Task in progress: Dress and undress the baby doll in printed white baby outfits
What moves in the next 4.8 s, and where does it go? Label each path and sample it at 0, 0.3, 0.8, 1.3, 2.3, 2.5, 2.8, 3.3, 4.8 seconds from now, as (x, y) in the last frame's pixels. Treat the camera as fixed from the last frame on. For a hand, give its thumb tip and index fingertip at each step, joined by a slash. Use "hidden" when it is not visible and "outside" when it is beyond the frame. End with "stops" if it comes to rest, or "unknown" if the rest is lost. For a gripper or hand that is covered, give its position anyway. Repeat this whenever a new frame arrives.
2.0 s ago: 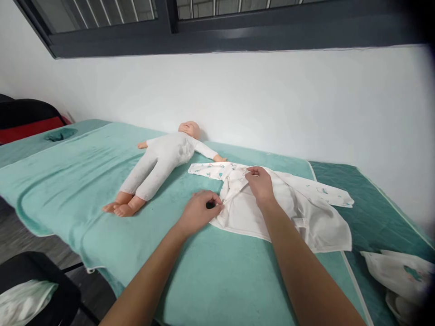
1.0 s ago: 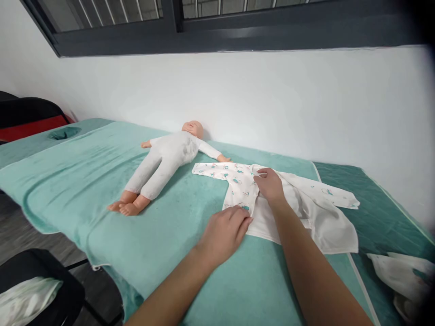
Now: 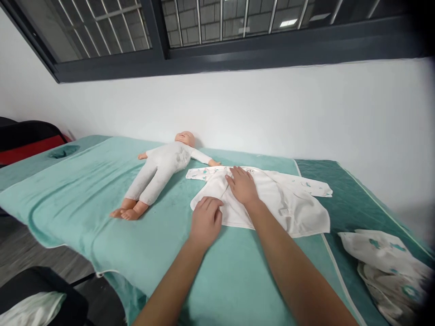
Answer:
baby doll with white cloth body: (165, 161) (165, 161) (165, 161) (165, 161) (166, 163) (166, 163) (195, 162) (259, 188) (261, 197)
printed white baby shirt: (262, 198) (262, 198) (262, 198) (262, 198) (262, 198) (262, 198) (262, 198) (262, 198) (225, 199)
left hand: (216, 210)/(224, 208) (225, 213)/(226, 218) (224, 210)/(225, 214) (222, 214)/(225, 217) (147, 161)/(158, 167) (147, 161)/(157, 167) (173, 162)/(183, 159) (244, 190)/(241, 181) (210, 173)/(210, 172)
right hand: (228, 177)/(229, 170) (243, 182)/(246, 177) (253, 188)/(255, 180) (251, 223)/(250, 209) (182, 143)/(196, 142) (179, 142)/(193, 142) (207, 130)/(220, 129) (264, 156)/(270, 153) (225, 170)/(229, 166)

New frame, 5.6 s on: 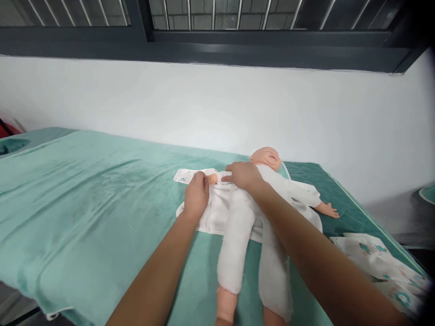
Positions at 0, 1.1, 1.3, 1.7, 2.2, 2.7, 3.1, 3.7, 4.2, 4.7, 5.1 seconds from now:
baby doll with white cloth body: (256, 205) (257, 199) (257, 199) (257, 199) (251, 193) (243, 194) stops
printed white baby shirt: (216, 208) (217, 205) (217, 205) (216, 205) (214, 209) (213, 200) (211, 196) (234, 188) (234, 192) (230, 199) (230, 189)
left hand: (206, 179)/(207, 183) (209, 179)/(208, 178) (211, 183)/(209, 184) (213, 182)/(212, 185) (223, 179)/(226, 174) (225, 175)/(227, 169) (217, 175)/(218, 173) (249, 180)/(251, 180) (245, 218)/(242, 208) (244, 165)/(240, 165) (247, 159)/(249, 155)
right hand: (223, 179)/(229, 177) (250, 158)/(247, 155) (289, 173)/(285, 172) (290, 180)/(285, 180) (278, 181)/(275, 176) (266, 186)/(261, 178) (266, 184)/(262, 178) (267, 185)/(262, 178) (266, 186)/(261, 178) (266, 184)/(261, 177) (264, 184)/(258, 174)

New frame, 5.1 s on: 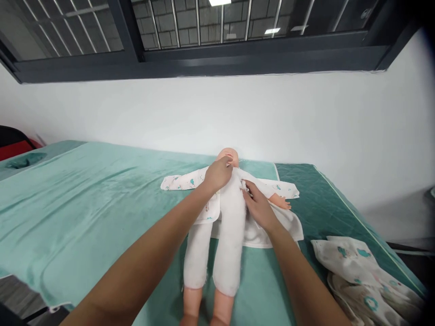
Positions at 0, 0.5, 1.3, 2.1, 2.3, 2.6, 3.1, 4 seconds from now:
baby doll with white cloth body: (224, 197) (223, 187) (224, 197) (219, 202) (219, 202) (219, 203) (221, 197) (219, 213)
printed white baby shirt: (211, 195) (212, 183) (251, 210) (253, 210) (253, 208) (255, 205) (242, 196) (217, 195)
left hand: (228, 165)/(232, 161) (263, 175)/(267, 173) (262, 180)/(266, 174) (256, 185)/(259, 180) (254, 186)/(255, 182) (254, 185)/(255, 178) (253, 176)/(257, 175) (191, 200)/(195, 194)
right hand: (242, 189)/(239, 180) (244, 188)/(239, 179) (263, 190)/(262, 187) (293, 181)/(298, 187) unknown

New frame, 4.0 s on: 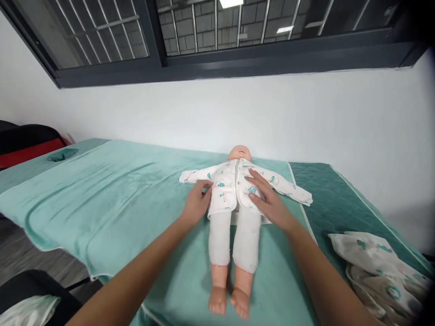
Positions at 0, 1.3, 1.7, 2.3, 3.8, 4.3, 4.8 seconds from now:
baby doll with white cloth body: (235, 201) (235, 201) (235, 201) (235, 201) (246, 189) stops
printed white baby shirt: (235, 186) (238, 193) (240, 193) (235, 189) (248, 178) (245, 189) (245, 189)
printed white baby pants: (379, 272) (379, 272) (379, 272) (379, 272) (379, 272) (379, 272) (361, 269)
left hand: (211, 189)/(214, 185) (205, 221)/(206, 224) (205, 221)/(205, 226) (204, 221)/(206, 224) (229, 169)/(230, 171) (221, 202)/(221, 196) (246, 302)/(259, 294)
right hand: (252, 192)/(248, 177) (275, 228)/(272, 218) (285, 230)/(281, 220) (240, 173)/(239, 165) unknown

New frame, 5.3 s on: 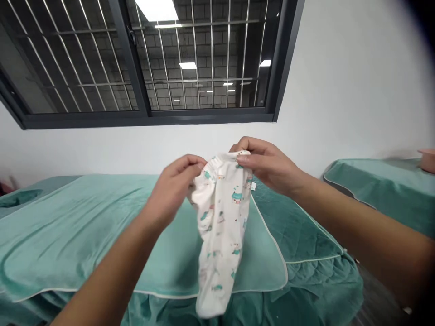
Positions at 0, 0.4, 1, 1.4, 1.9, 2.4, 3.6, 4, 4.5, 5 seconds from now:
printed white baby pants: (223, 222) (215, 240) (222, 225) (224, 216) (223, 225) (226, 230) (223, 230) (224, 221) (219, 220) (218, 215)
left hand: (205, 167)/(207, 169) (215, 148)/(205, 154) (223, 180)/(227, 182) (225, 204)/(230, 197) (218, 218)/(227, 211) (228, 206)/(229, 204) (225, 218)/(231, 210) (222, 200)/(227, 196) (218, 204)/(216, 198) (217, 204)/(217, 203)
right hand: (237, 159)/(241, 164) (218, 128)/(225, 144) (237, 190)/(231, 197) (240, 169)/(224, 179) (237, 188)/(227, 190) (235, 212)/(228, 206) (242, 215)/(239, 211) (240, 209)/(239, 209) (228, 202)/(226, 196) (220, 195)/(221, 199)

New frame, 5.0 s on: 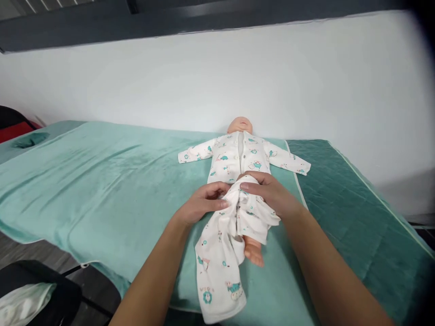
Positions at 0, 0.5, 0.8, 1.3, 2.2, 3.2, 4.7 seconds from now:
printed white baby pants: (230, 231) (230, 235) (229, 234) (233, 232) (237, 227) (234, 220) (231, 217)
left hand: (230, 204)/(232, 197) (220, 189)/(220, 192) (225, 189)/(220, 192) (232, 202)/(232, 192) (237, 207)/(233, 195) (234, 206)/(230, 195) (223, 194)/(222, 194)
right hand: (241, 186)/(240, 191) (239, 192)/(234, 190) (233, 204)/(230, 189) (246, 185)/(248, 179) (246, 180)/(247, 181) (242, 196)/(243, 190) (233, 212)/(226, 196)

